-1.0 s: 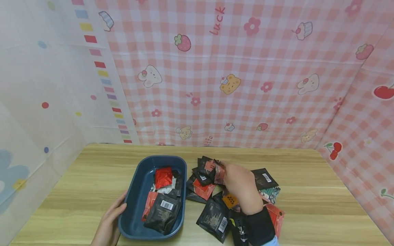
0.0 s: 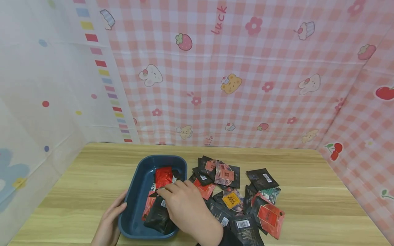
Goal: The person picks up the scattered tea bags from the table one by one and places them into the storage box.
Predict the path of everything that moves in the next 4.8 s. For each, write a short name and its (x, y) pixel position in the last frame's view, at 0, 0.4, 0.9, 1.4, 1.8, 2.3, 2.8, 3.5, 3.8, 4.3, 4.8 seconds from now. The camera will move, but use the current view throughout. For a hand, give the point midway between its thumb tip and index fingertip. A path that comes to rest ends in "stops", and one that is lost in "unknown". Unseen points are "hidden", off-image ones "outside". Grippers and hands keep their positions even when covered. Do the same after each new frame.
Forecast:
black tea bag with barcode: (160, 193) (155, 213) (153, 213) (159, 218) (159, 218) (159, 218) (159, 218) (159, 218) (159, 218) (159, 218) hidden
pink floral tea bag: (227, 175) (227, 175) (227, 175) (227, 175) (227, 175) (221, 173) (221, 172) (210, 168) (180, 176) (152, 210) (155, 217)
right hand: (162, 193) (159, 205) (157, 208) (173, 186) (198, 171) (216, 169) (219, 173) (208, 163) (185, 172) (156, 205) (158, 218)

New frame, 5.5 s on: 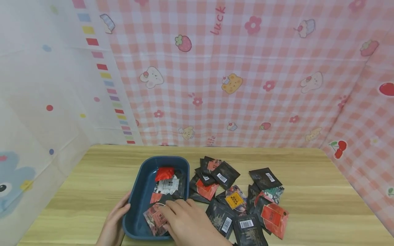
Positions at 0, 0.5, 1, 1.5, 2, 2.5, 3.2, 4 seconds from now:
black tea bag with pink floral front: (249, 230) (249, 230) (246, 232) (245, 230) (222, 209) (180, 201) (164, 212) (165, 216)
right hand: (162, 213) (204, 218) (241, 228) (237, 223) (220, 207) (185, 199) (165, 216) (190, 226)

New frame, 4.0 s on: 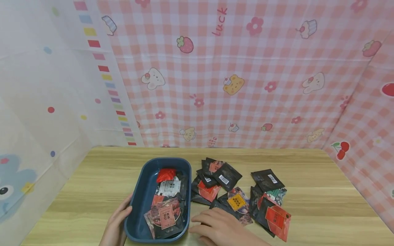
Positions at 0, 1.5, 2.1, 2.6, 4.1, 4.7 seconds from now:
black tea bag with red front: (274, 219) (271, 219) (268, 219) (245, 211) (163, 216) (163, 217)
right hand: (193, 229) (263, 218) (261, 206) (241, 206) (164, 225) (172, 214)

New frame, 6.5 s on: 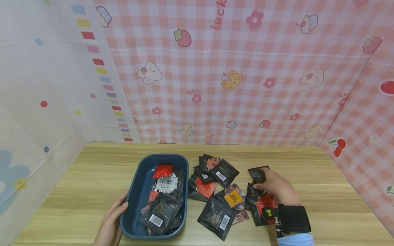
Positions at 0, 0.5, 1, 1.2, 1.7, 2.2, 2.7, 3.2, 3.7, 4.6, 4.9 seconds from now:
black tea bag with barcode: (259, 174) (260, 172) (255, 163) (239, 160) (179, 192) (164, 212) (160, 210) (160, 212) stops
right hand: (253, 176) (258, 171) (257, 164) (242, 161) (189, 189) (166, 215) (161, 219) (161, 220) (176, 200) (244, 174) (260, 177)

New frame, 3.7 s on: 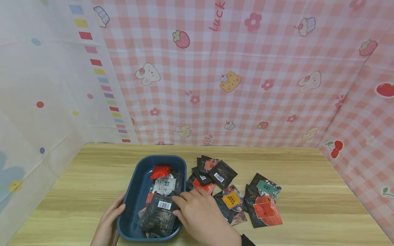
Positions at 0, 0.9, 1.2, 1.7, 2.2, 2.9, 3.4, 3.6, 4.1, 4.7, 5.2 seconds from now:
black and green tea bag: (265, 187) (261, 184) (259, 184) (262, 185) (265, 183) (233, 167) (197, 174) (180, 185) (156, 220) stops
right hand: (174, 202) (243, 175) (258, 178) (261, 180) (263, 179) (235, 158) (204, 167) (190, 178) (162, 204) (165, 204) (191, 193)

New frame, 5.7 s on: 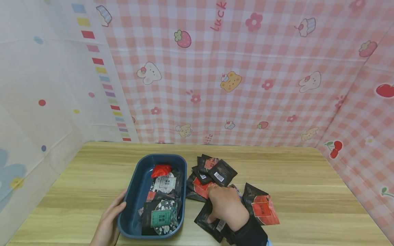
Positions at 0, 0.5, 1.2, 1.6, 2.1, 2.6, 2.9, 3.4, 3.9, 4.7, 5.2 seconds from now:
black tea bag with barcode: (210, 220) (209, 220) (200, 194) (190, 182) (157, 206) (151, 220) (156, 218) stops
black tea bag with barcode and reddish front: (222, 173) (222, 173) (222, 173) (222, 173) (222, 173) (222, 173) (222, 173) (222, 173) (217, 170) (212, 167) (205, 167)
right hand: (207, 204) (207, 203) (200, 183) (193, 174) (166, 196) (157, 210) (162, 202) (193, 173) (215, 172) (221, 167) (209, 162)

